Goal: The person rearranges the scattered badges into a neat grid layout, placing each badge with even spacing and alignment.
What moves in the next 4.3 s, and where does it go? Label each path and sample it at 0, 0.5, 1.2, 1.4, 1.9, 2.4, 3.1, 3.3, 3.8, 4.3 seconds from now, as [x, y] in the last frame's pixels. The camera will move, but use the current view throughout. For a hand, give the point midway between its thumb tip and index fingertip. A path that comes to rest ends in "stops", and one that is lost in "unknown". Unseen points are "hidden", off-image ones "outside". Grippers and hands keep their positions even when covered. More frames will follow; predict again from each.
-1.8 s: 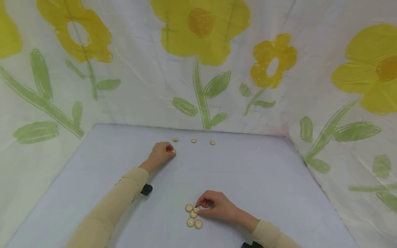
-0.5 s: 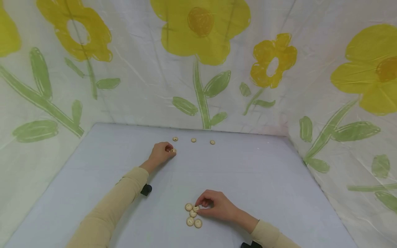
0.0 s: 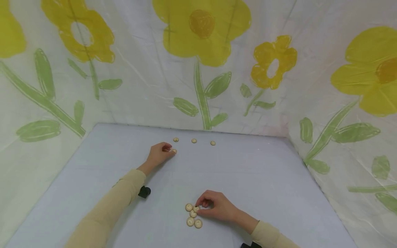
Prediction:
left hand: [170, 150] [173, 154] [181, 175] [183, 183] [185, 199] [187, 210] [188, 218] stops

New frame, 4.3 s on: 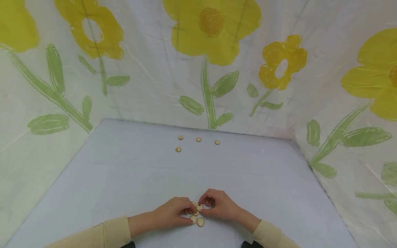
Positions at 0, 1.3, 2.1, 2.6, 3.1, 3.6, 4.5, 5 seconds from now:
round cream badge: [200, 207] [199, 183] [199, 165] [199, 159] [199, 153] stops
right hand: [197, 207] [197, 183] [197, 166] [198, 159] [197, 154] stops

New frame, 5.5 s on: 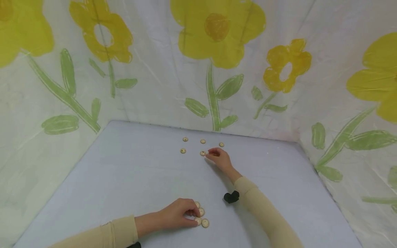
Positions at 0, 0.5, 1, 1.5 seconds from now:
right hand: [205, 154] [208, 163] [209, 175] [209, 187]

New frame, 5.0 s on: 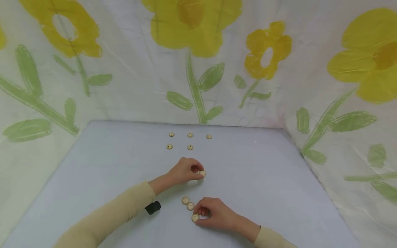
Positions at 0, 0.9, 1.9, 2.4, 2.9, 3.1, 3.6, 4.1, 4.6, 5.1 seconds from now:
round cream badge: [202, 174] [206, 155] [209, 149] stops
left hand: [201, 174] [204, 154] [206, 149] [206, 149] [206, 150] [206, 150] [202, 148] [197, 157] [189, 181] [184, 197]

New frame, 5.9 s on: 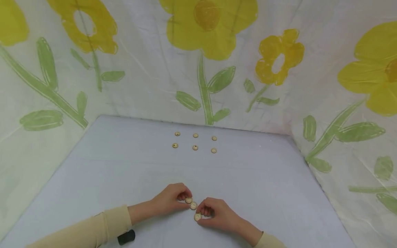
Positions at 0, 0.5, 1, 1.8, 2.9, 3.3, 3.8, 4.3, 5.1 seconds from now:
round cream badge: [198, 217] [198, 216] [198, 217] [199, 215] [193, 179] [188, 174] [182, 168] [176, 164] [173, 162]
round cream badge: [189, 200] [189, 200] [186, 204] [185, 208] stops
left hand: [188, 202] [188, 201] [185, 206] [183, 210] stops
right hand: [195, 217] [196, 217] [194, 217] [197, 216] [190, 180] [186, 175] [180, 169] [174, 165] [171, 162]

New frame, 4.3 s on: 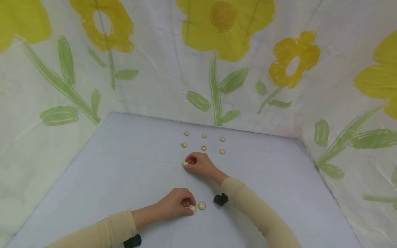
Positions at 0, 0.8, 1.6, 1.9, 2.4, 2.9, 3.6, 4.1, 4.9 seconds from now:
right hand: [183, 164] [180, 162] [190, 168] [194, 174] [198, 182] [200, 192] [201, 201] [200, 204] [200, 205]

